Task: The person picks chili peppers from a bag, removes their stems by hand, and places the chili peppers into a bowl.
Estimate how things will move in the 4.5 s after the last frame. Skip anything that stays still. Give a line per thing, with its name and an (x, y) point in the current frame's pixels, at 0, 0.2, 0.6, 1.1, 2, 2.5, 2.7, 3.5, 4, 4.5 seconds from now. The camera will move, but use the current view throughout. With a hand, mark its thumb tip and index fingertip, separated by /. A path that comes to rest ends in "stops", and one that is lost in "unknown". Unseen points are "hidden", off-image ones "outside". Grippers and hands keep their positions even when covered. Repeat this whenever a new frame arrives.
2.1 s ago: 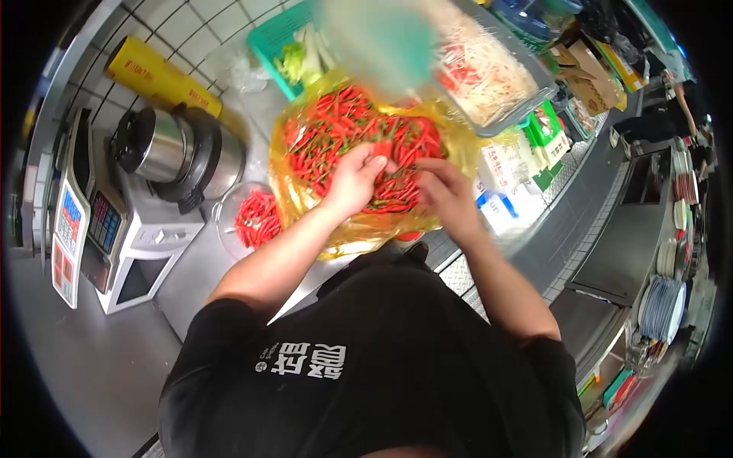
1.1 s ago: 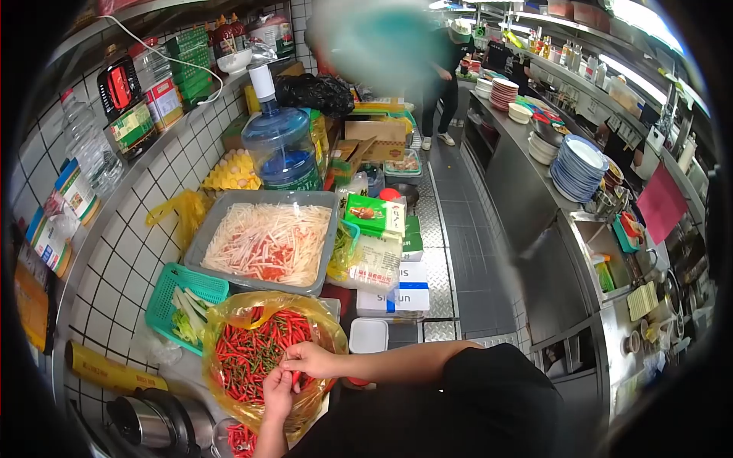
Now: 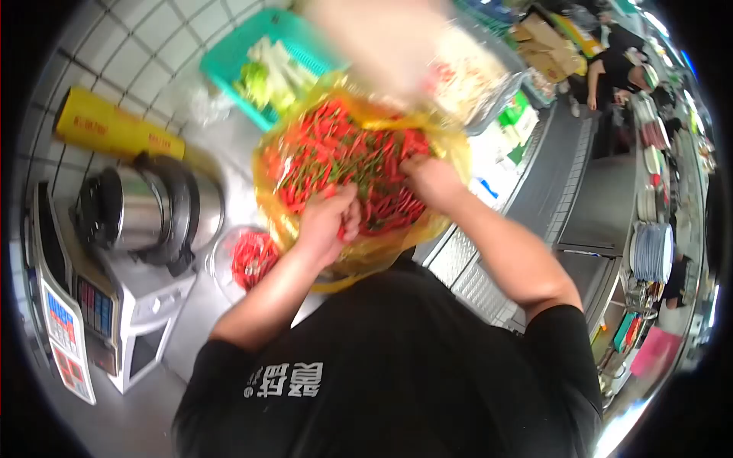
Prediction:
handful of red chili peppers: (341, 220) (343, 203) (357, 204) (358, 205) hidden hidden hidden (355, 183) (366, 196) (359, 206)
left hand: (353, 187)/(348, 205) (359, 187)/(367, 189) (371, 193)/(380, 198) (378, 216)/(381, 183) (405, 199)/(399, 197) (412, 196)/(408, 191) (416, 202)/(409, 196) (373, 180)/(372, 189) (385, 213)/(370, 218) (368, 197)/(374, 198)
right hand: (413, 179)/(410, 174) (391, 203)/(393, 202) (393, 194)/(389, 192) (381, 205)/(377, 208) (438, 200)/(446, 202) (420, 195)/(426, 199) (428, 196)/(435, 198) (401, 185)/(402, 192) (396, 200)/(407, 201) (376, 209)/(384, 214)

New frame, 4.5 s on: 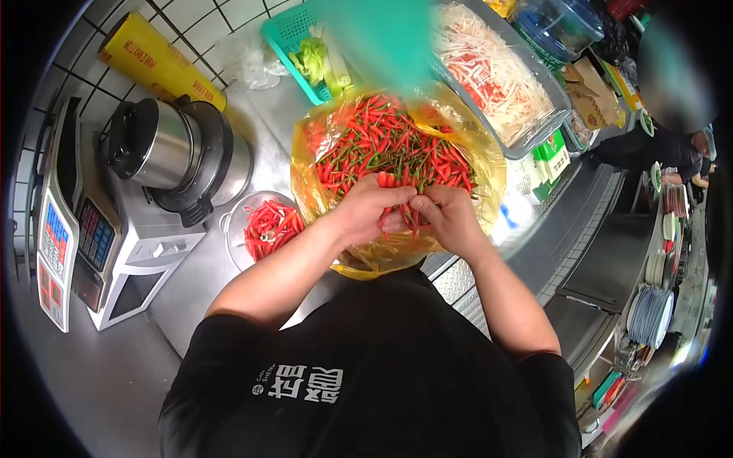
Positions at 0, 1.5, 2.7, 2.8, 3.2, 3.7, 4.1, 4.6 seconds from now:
handful of red chili peppers: (397, 197) (392, 206) (395, 204) (395, 202) (391, 209) (395, 218) (405, 227) (266, 232)
left hand: (408, 190)/(413, 193) (404, 216)/(399, 220) (409, 208)/(409, 198) (409, 206)/(409, 196) (400, 222)/(403, 185) (401, 234)/(409, 216) (416, 243)/(421, 229) (277, 241)/(271, 219)
right hand: (413, 204)/(418, 211) (411, 190)/(414, 194) (419, 205)/(426, 203) (419, 207)/(429, 206) (433, 194)/(423, 192) (425, 196)/(426, 200) (417, 221)/(420, 213) (466, 177)/(455, 173)

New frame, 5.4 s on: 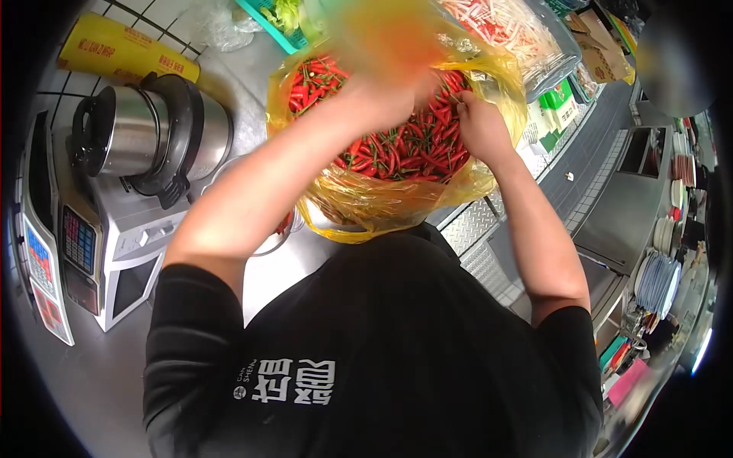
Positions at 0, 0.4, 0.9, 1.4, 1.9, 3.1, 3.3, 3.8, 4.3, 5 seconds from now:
handful of red chili peppers: hidden hidden hidden hidden (377, 109) (337, 128) (348, 133) (338, 131) (338, 134) (357, 142)
left hand: (415, 87)/(424, 76) (412, 75)/(424, 64) (433, 87)/(438, 81) (367, 100)/(365, 92) (367, 120)/(375, 98) (342, 120)/(350, 118) (354, 128)/(367, 133) (349, 129)/(362, 132) (350, 132)/(356, 130) (362, 134)/(369, 147)
right hand: (461, 104)/(458, 104) (458, 97)/(459, 96) (439, 99)/(449, 100) (407, 107)/(407, 110) (391, 111)/(386, 130) (377, 129)/(363, 126) (371, 129)/(367, 130) (409, 119)/(405, 129) (384, 138)/(398, 142) (388, 138)/(395, 143)

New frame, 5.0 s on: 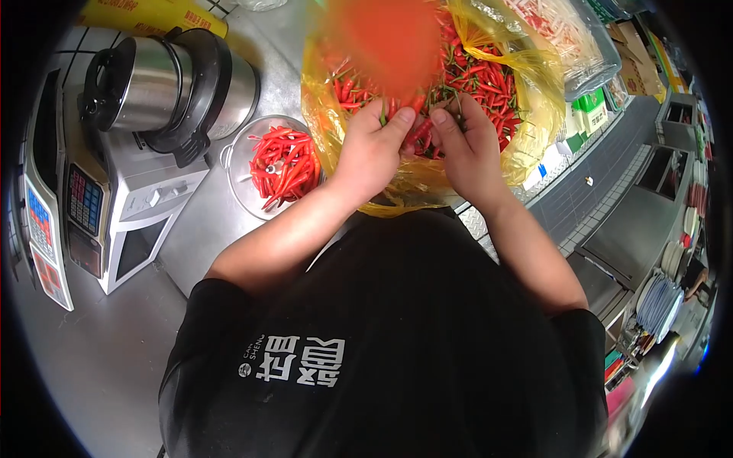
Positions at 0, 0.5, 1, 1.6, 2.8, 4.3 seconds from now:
handful of red chili peppers: (403, 112) (403, 115) (416, 124) (414, 125) (407, 121) (355, 85)
left hand: (409, 104)/(415, 118) (410, 114)/(410, 117) (418, 127)/(418, 127) (412, 118)/(411, 125) (416, 119)/(426, 125) (379, 88)/(394, 86)
right hand: (436, 113)/(441, 119) (461, 105)/(460, 108) (437, 119)/(443, 112) (463, 106)/(454, 103) (456, 147)/(449, 142) (430, 163)/(432, 167)

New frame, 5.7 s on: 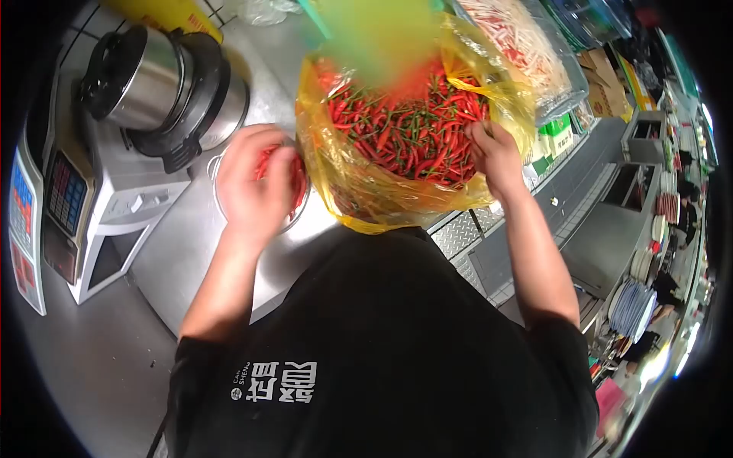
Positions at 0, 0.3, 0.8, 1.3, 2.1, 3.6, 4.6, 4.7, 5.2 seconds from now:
yellow plastic bag of chili peppers: (412, 128) (412, 126) (418, 130) (412, 122) (412, 122) (415, 109) (413, 118) stops
left hand: (285, 148)/(283, 137) (442, 67)/(448, 60) (487, 47)/(483, 48) (443, 75)/(440, 72) (349, 186)/(350, 177) (362, 159)/(357, 155) (357, 58)/(356, 56) (357, 61)/(360, 59) (354, 52)/(359, 50)
right hand: (473, 128)/(467, 134) (498, 46)/(498, 46) (509, 126)/(517, 126) (486, 112)/(489, 116) (412, 139)/(416, 143) (532, 86)/(515, 69) (660, 217)/(659, 216) (662, 208)/(660, 209) (551, 188)/(540, 187)

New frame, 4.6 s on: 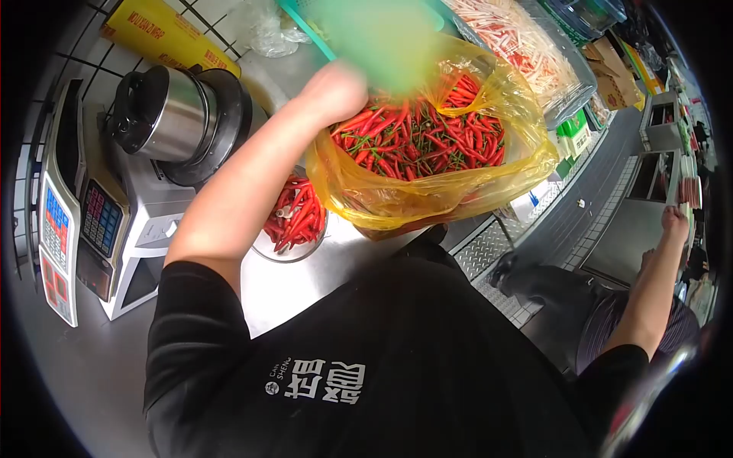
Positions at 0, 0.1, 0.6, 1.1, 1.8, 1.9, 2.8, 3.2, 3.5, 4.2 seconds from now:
handful of red chili peppers: hidden hidden hidden hidden (383, 92) (393, 101) (424, 144) (410, 137) (404, 139) hidden
left hand: (367, 83)/(367, 81) (368, 86)/(372, 84) (364, 78)/(369, 75) (438, 93)/(416, 80) (399, 94)/(393, 102) (406, 105)/(400, 116) (441, 153)/(438, 147) (434, 151)/(425, 121) (416, 149)/(418, 143) (426, 157)/(423, 159)
right hand: (681, 205)/(681, 204) (683, 195)/(681, 196) (566, 191)/(555, 191) (525, 181)/(512, 184) (499, 177)/(489, 174) (474, 157)/(470, 144) (439, 173)/(455, 156) (447, 170)/(458, 160) (481, 147)/(481, 146) (444, 155)/(448, 158)

